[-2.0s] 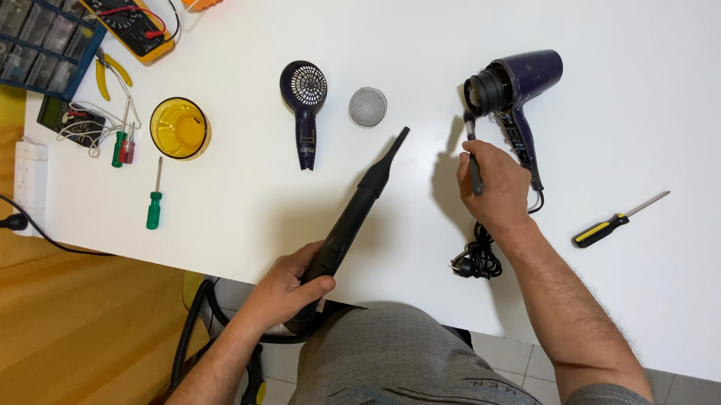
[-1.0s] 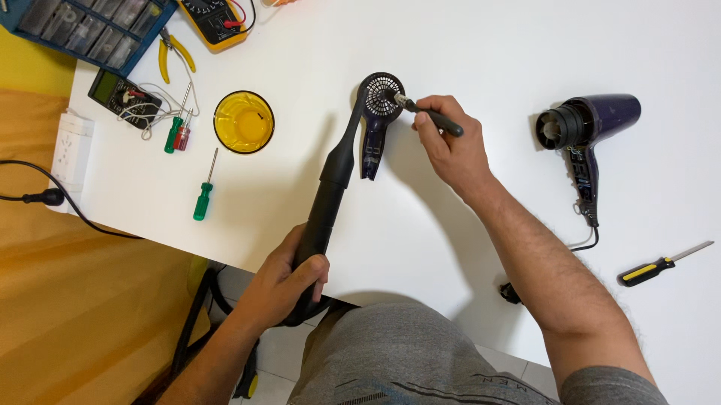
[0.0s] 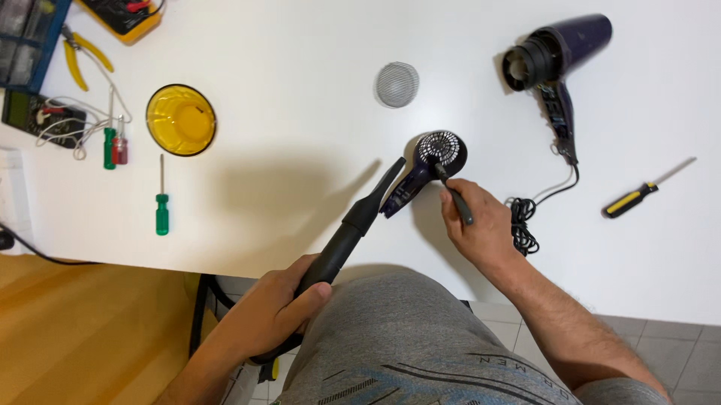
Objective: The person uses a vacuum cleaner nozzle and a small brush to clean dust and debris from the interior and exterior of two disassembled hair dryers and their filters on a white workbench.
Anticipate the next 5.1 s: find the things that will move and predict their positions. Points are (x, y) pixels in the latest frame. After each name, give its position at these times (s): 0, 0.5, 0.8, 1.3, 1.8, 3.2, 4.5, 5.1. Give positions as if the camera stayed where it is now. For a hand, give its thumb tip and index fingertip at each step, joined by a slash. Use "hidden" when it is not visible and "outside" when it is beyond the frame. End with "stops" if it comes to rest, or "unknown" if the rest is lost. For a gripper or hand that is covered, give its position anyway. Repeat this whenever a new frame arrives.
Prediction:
black vacuum nozzle with hose: (346, 239) (453, 225) (456, 225) (449, 223) (447, 222) (446, 234) (433, 236) (429, 235)
small black-handled brush: (451, 190) (521, 182) (527, 183) (542, 171) (526, 177) (527, 175) (509, 168) (502, 170)
purple hair dryer rear cover with grille: (428, 164) (482, 155) (482, 164) (482, 164) (480, 161) (487, 163) (480, 164) (477, 165)
left hand: (330, 286)/(328, 292) (455, 277)/(427, 222) (466, 271)/(428, 223) (457, 268)/(425, 220) (455, 265)/(424, 219) (444, 278)/(423, 232) (429, 276)/(413, 231) (427, 275)/(412, 228)
right hand: (446, 195)/(450, 187) (518, 187)/(517, 178) (520, 182)/(521, 175) (539, 170)/(531, 162) (521, 176)/(517, 169) (520, 174)/(518, 168) (507, 168)/(505, 160) (491, 167)/(489, 161)

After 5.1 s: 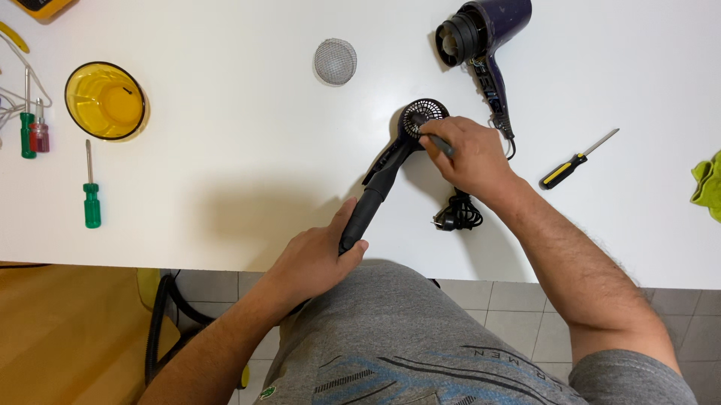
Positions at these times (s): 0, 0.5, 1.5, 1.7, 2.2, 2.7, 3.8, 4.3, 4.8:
black vacuum nozzle with hose: (367, 206) (367, 206) (367, 206) (368, 208) (371, 208) (361, 215) (313, 223) (287, 217) (291, 215)
small black-handled brush: (435, 139) (454, 139) (448, 153) (455, 142) (453, 138) (456, 152) (409, 168) (411, 159) (372, 183)
purple hair dryer rear cover with grille: (413, 135) (413, 135) (413, 138) (414, 138) (417, 139) (406, 137) (397, 133) (397, 123) (395, 113)
left hand: (364, 244)/(352, 202) (361, 243)/(351, 204) (361, 243)/(351, 204) (364, 245)/(354, 204) (368, 248)/(354, 204) (367, 256)/(347, 209) (313, 260)/(300, 218) (289, 249)/(278, 206) (292, 248)/(282, 205)
right hand: (425, 137)/(423, 132) (442, 138)/(439, 143) (440, 147)/(440, 149) (446, 144)/(450, 136) (447, 139)/(442, 131) (452, 155)/(449, 147) (400, 167)/(401, 158) (405, 158)/(401, 151) (370, 189)/(362, 178)

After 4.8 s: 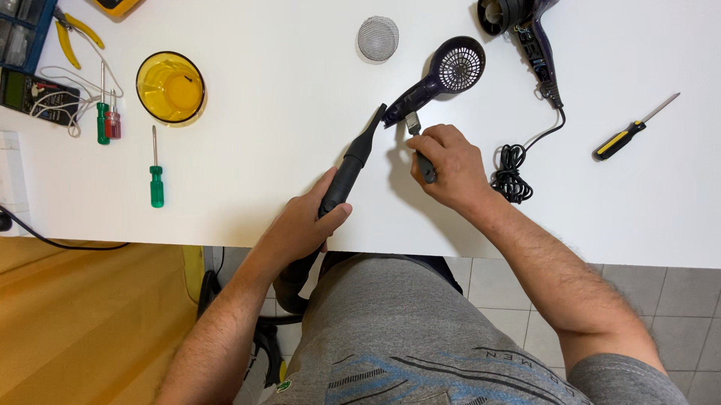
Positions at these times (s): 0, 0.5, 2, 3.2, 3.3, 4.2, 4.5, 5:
black vacuum nozzle with hose: (344, 179) (342, 182) (371, 179) (376, 174) (373, 178) (383, 174) (382, 174) (373, 171)
small black-handled brush: (420, 150) (431, 139) (436, 129) (469, 89) (477, 90) (513, 98) (516, 92) (481, 129)
purple hair dryer rear cover with grille: (443, 78) (447, 80) (467, 69) (435, 79) (435, 91) (444, 104) (456, 99) (453, 95)
left hand: (347, 208)/(333, 172) (344, 213)/(330, 176) (379, 205)/(355, 174) (391, 208)/(358, 176) (387, 209)/(354, 178) (396, 207)/(364, 173) (397, 202)/(367, 171) (387, 192)/(359, 163)
right hand: (417, 156)/(410, 145) (431, 147)/(422, 135) (435, 136)/(426, 126) (477, 95)/(468, 83) (476, 104)/(478, 97) (478, 74)/(485, 94) (535, 56)/(505, 81) (475, 125)/(474, 119)

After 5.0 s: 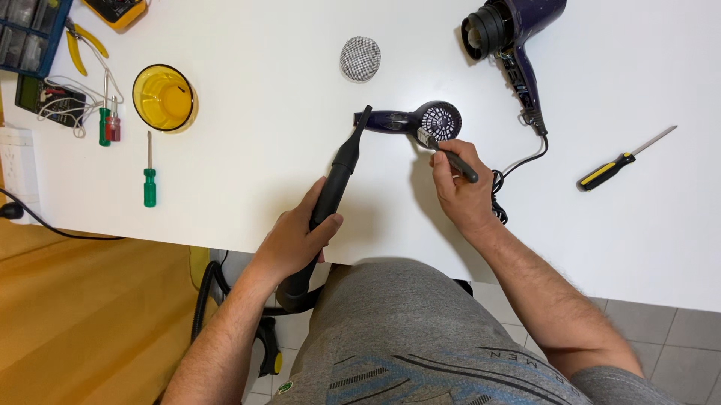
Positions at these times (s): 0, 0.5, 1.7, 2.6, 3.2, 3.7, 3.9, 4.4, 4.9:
black vacuum nozzle with hose: (331, 194) (319, 191) (332, 185) (333, 181) (338, 177) (345, 175) (348, 175) (352, 175) (350, 185)
small black-handled brush: (447, 156) (440, 135) (437, 145) (441, 122) (449, 122) (484, 138) (510, 130) (468, 143) (470, 89)
purple hair dryer rear cover with grille: (420, 121) (415, 104) (421, 106) (421, 95) (429, 96) (435, 102) (436, 97) stops
left hand: (339, 217)/(322, 183) (324, 218)/(313, 182) (329, 213)/(330, 174) (330, 208)/(330, 171) (334, 206)/(330, 168) (342, 205)/(334, 171) (344, 206)/(334, 170) (348, 205)/(337, 168) (352, 213)/(340, 175)
right hand: (441, 153)/(441, 146) (435, 136)/(436, 126) (430, 144)/(431, 139) (438, 120)/(435, 118) (441, 120)/(441, 114) (478, 133)/(477, 129) (511, 123)/(509, 121) (462, 142)/(464, 142) (462, 108)/(452, 93)

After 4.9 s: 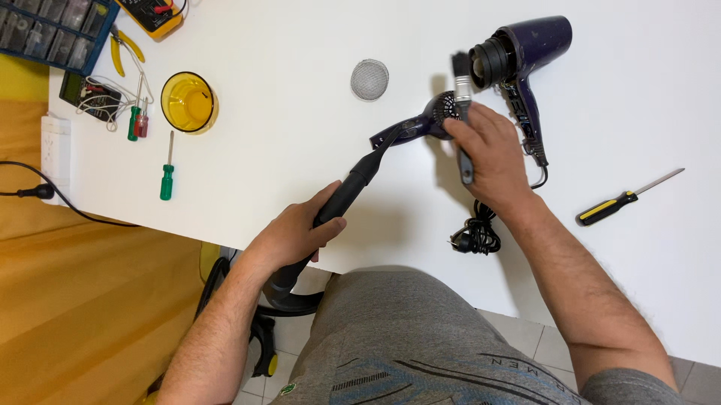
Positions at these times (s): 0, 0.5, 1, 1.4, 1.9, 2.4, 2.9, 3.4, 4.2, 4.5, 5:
black vacuum nozzle with hose: (341, 199) (311, 205) (255, 185) (275, 173) (298, 163) (301, 163) (304, 160) (311, 164) (311, 168) stops
small black-handled brush: (463, 118) (458, 121) (383, 97) (382, 132) (382, 139) (377, 145) (377, 131) (383, 119) (384, 109) (370, 109) (367, 104)
purple hair dryer rear cover with grille: (430, 120) (433, 133) (361, 106) stops
round metal mesh filter: (370, 80) (370, 80) (361, 78) (363, 107) (357, 114) (348, 114) stops
left hand: (339, 226)/(334, 189) (297, 240)/(303, 199) (246, 219)/(251, 179) (267, 195)/(275, 165) (293, 180)/(297, 156) (297, 178)/(299, 153) (296, 181)/(300, 156) (302, 185)/(303, 160) (303, 192)/(304, 160) stops
right hand: (455, 135)/(446, 121) (451, 141)/(448, 133) (381, 102)/(381, 93) (375, 137)/(381, 131) (375, 145)/(380, 137) (372, 147)/(374, 142) (369, 140)/(370, 133) (378, 122)/(378, 119) (383, 113)/(381, 108) (368, 114)/(366, 109) (364, 107)/(361, 102)

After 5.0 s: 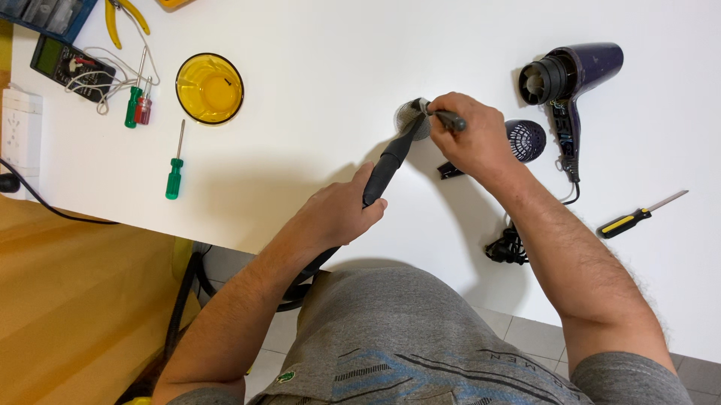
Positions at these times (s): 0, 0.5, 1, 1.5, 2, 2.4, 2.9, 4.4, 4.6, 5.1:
black vacuum nozzle with hose: (380, 179) (378, 177) (383, 173) (384, 173) (381, 170) (355, 182) (328, 175) (373, 205) stops
small black-handled brush: (439, 114) (450, 108) (453, 143) (510, 129) (441, 107) (461, 90) (451, 90) (468, 164) (467, 158) (466, 167)
round metal mesh filter: (413, 120) (418, 122) (419, 123) (419, 112) (419, 112) (437, 100) (436, 101) (419, 139) stops
left hand: (377, 203)/(365, 169) (375, 200)/(365, 167) (381, 200)/(367, 165) (384, 201)/(370, 164) (383, 199)/(368, 161) (357, 213)/(342, 170) (330, 203)/(315, 165) (376, 235)/(363, 195) stops
right hand: (437, 116)/(433, 110) (447, 113)/(442, 109) (444, 149)/(441, 140) (508, 122)/(503, 123) (434, 120)/(437, 123) (459, 106)/(463, 102) (456, 107)/(460, 100) (469, 160)/(465, 161) (462, 157)/(460, 152) (467, 166)/(463, 163)

